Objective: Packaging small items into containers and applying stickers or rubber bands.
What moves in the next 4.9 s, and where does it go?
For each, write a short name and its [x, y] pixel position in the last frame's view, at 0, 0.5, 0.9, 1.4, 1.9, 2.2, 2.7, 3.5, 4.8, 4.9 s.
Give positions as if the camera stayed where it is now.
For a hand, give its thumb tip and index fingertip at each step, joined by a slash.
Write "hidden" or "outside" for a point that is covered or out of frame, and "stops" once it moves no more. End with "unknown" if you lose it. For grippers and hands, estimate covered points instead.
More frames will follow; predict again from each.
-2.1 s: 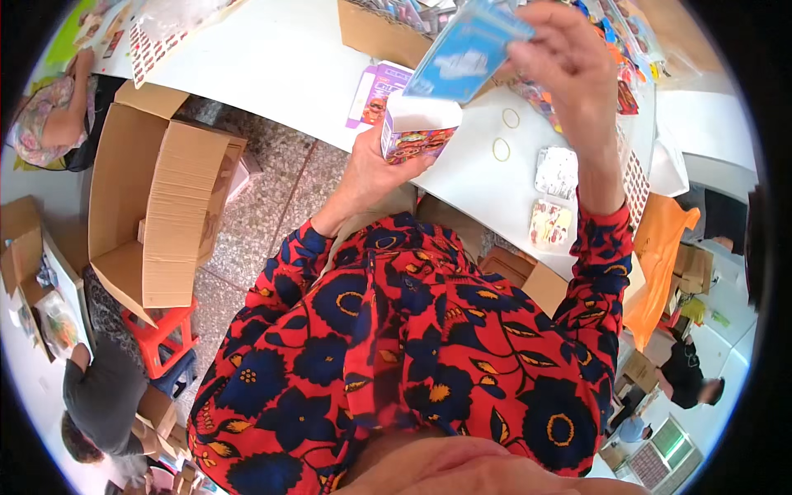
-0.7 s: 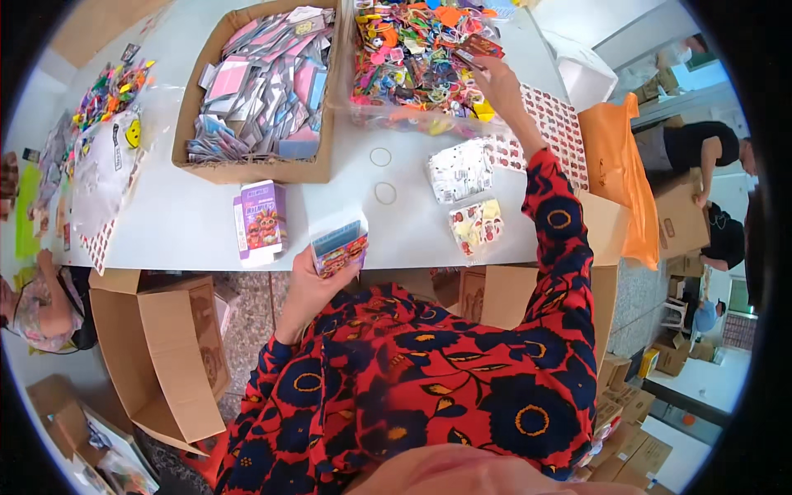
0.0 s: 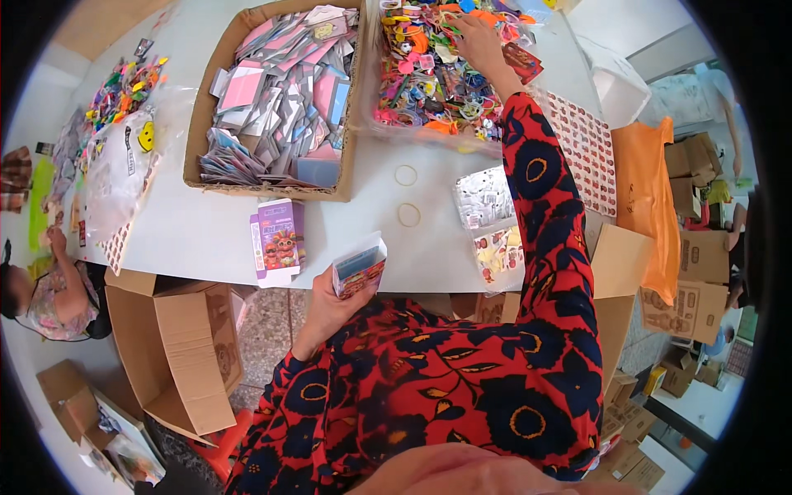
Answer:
purple cartoon carton: [359, 269] [360, 268] [359, 271] [369, 261] [369, 279] [364, 280] [336, 274] [379, 291] [394, 291] [397, 292]
blue card packet: [358, 262] [360, 261] [357, 263] [369, 247] [357, 271] [353, 265] [331, 263] [376, 275] [393, 277] [397, 278]
pink loop toy with green and orange charms: hidden hidden [472, 50] [389, 215] [362, 286] [351, 299] hidden hidden hidden hidden
left hand: [370, 288]/[367, 264] [372, 288]/[367, 262] [372, 291]/[367, 264] [383, 285]/[378, 251] [385, 304]/[381, 272] [384, 302]/[379, 269] [365, 295]/[360, 263] [397, 305]/[394, 277] [407, 308]/[406, 281] [408, 308]/[405, 282]
right hand: [454, 36]/[451, 22] [475, 28]/[476, 19] [465, 46]/[459, 42] [420, 189]/[400, 185] [386, 281]/[373, 270] [375, 287]/[354, 286] [540, 190]/[534, 173] [510, 246]/[512, 230] [519, 241]/[517, 236] [521, 239]/[520, 233]

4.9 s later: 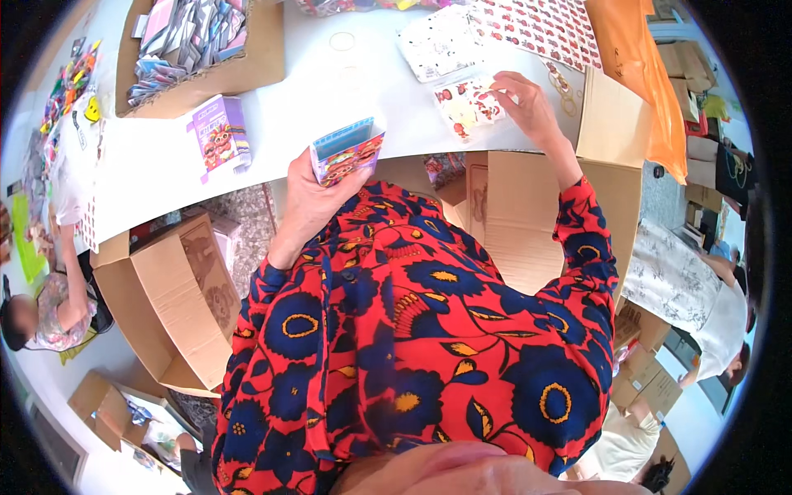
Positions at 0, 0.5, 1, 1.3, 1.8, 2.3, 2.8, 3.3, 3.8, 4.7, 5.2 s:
purple cartoon carton: [346, 153] [368, 151] [350, 150] [348, 150] [349, 150] [349, 150] [349, 149] [355, 139] [337, 150] [310, 149] [313, 145]
blue card packet: [343, 137] [370, 138] [347, 133] [345, 133] [346, 133] [348, 133] [347, 133] [356, 122] [332, 137] [299, 134] [297, 120]
red and yellow sticker sheet: [471, 103] [393, 126] hidden hidden hidden hidden hidden hidden hidden hidden hidden
black and white sticker sheet: [442, 43] [442, 43] [442, 43] [442, 43] [442, 43] [442, 43] [439, 42] [348, 113] hidden hidden hidden
left hand: [364, 169]/[355, 141] [378, 168]/[366, 145] [364, 167]/[356, 137] [362, 167]/[352, 137] [362, 166]/[354, 136] [363, 166]/[355, 137] [362, 166]/[354, 137] [368, 156]/[362, 129] [355, 169]/[348, 137] [337, 169]/[324, 132] [299, 168]/[254, 123]
right hand: [496, 93]/[493, 86] [440, 115]/[426, 106] [466, 47]/[458, 35] [450, 48]/[449, 35] [467, 41]/[472, 36] [471, 59]/[463, 54] [471, 44]/[470, 39] [376, 101]/[363, 95] [356, 102]/[335, 79] [338, 152]/[318, 109] [336, 132]/[322, 101]

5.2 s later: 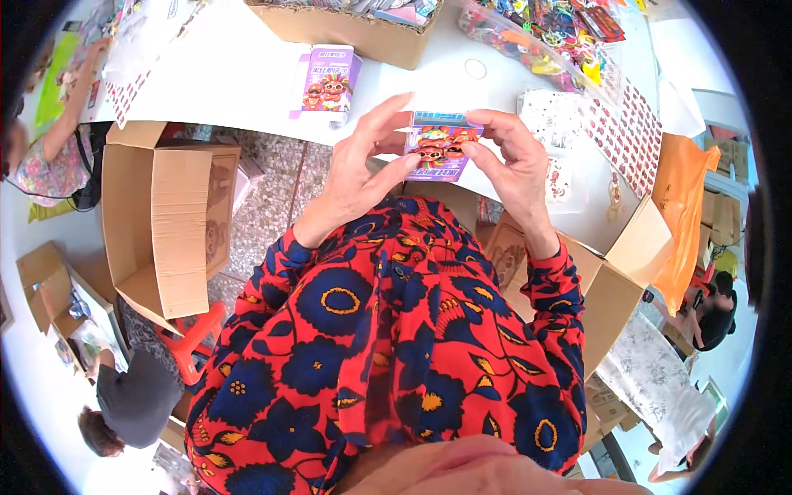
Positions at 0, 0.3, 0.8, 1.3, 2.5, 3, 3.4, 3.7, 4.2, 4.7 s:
purple cartoon carton: [441, 148] [436, 176] [421, 222] [425, 221] [422, 225] [420, 226] [420, 229] [437, 201] [240, 85] [244, 73]
blue card packet: [439, 119] [440, 141] [422, 199] [426, 207] hidden hidden hidden hidden hidden hidden
left hand: [416, 160]/[402, 97] [417, 181]/[418, 134] [405, 221]/[405, 196] [406, 216]/[412, 196] [412, 199]/[415, 196] [406, 204]/[414, 201] [404, 222]/[416, 205] [416, 209]/[395, 149] [267, 94]/[213, 66] [266, 75]/[226, 59]
right hand: [463, 149]/[466, 117] [459, 169]/[457, 139] [438, 220]/[433, 207] [440, 224]/[433, 195] [441, 210]/[435, 202] [445, 220]/[435, 205] [441, 228]/[433, 208] [452, 202]/[455, 179] [449, 173]/[445, 153] [454, 173]/[450, 161]

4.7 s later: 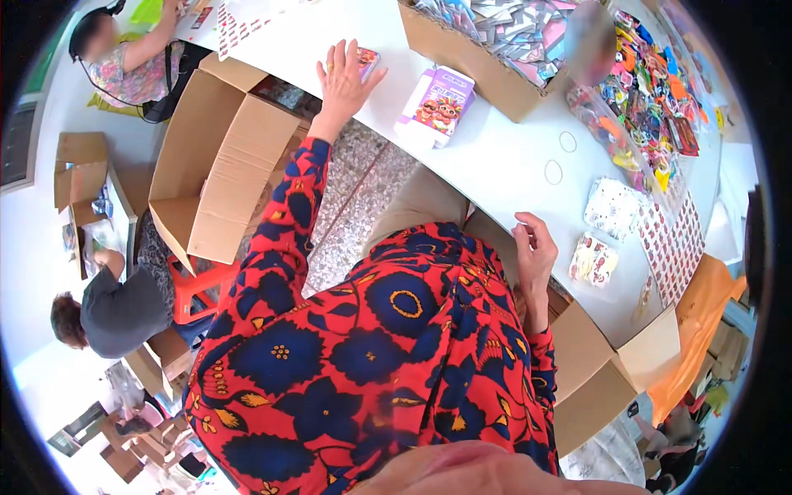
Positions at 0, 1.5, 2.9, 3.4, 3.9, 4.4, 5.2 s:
purple cartoon carton: [441, 103] [482, 167] [510, 156] [518, 165] [507, 167] [514, 163] [515, 194]
left hand: [380, 74]/[349, 43] [484, 164]/[499, 120] [519, 185]/[497, 124] [521, 181]/[513, 124] [509, 183]/[505, 135] [516, 184]/[508, 131] [511, 182]/[517, 163]
right hand: [517, 228]/[518, 216] [556, 174]/[559, 147] [511, 176]/[536, 149] [524, 178]/[537, 163] [515, 180]/[528, 171] [515, 172]/[560, 123] [528, 189]/[534, 165]

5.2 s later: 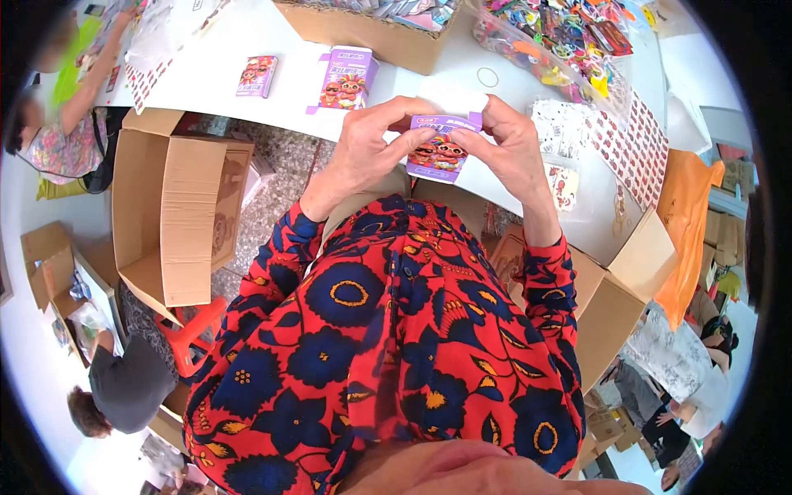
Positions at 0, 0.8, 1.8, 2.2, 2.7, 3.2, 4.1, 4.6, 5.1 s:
purple cartoon carton: [441, 145] [445, 152] [443, 161] [431, 168] [431, 175] [428, 169] [425, 157] [449, 150] [442, 177]
left hand: [429, 135]/[430, 113] [436, 148]/[430, 120] [433, 159]/[430, 134] [426, 160]/[425, 140] [425, 167]/[421, 110] [422, 158]/[424, 113] [417, 136]/[409, 105] [415, 153]/[423, 115] [434, 200]/[433, 172]
right hand: [451, 136]/[451, 109] [469, 131]/[465, 83] [466, 121]/[455, 113] [465, 139]/[447, 122] [460, 163]/[444, 129] [459, 151]/[450, 126] [461, 150]/[464, 106] [473, 159]/[482, 136] [461, 192]/[468, 160]

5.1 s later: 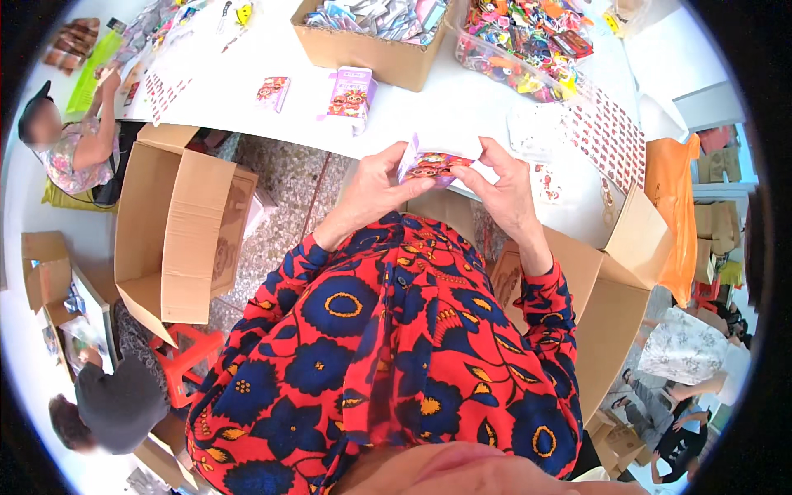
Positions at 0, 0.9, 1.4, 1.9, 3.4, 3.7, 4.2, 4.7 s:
purple cartoon carton: [437, 162] [343, 105] [325, 113] [349, 95] [425, 120] [427, 115] [402, 104] [401, 113]
pink card packet: hidden outside outside outside [443, 57] [436, 69] [405, 83] [404, 96]
left hand: [431, 182]/[428, 162] [360, 122]/[356, 104] [337, 127]/[334, 112] [360, 117]/[351, 96] [428, 141]/[426, 112] [430, 139]/[426, 110] [414, 127]/[414, 107] [412, 134]/[407, 116]
right hand: [454, 171]/[457, 144] [413, 10]/outside [380, 8]/outside outside [473, 74]/[443, 46] [455, 91]/[439, 66] [515, 54]/[510, 42] [487, 27]/[489, 17]

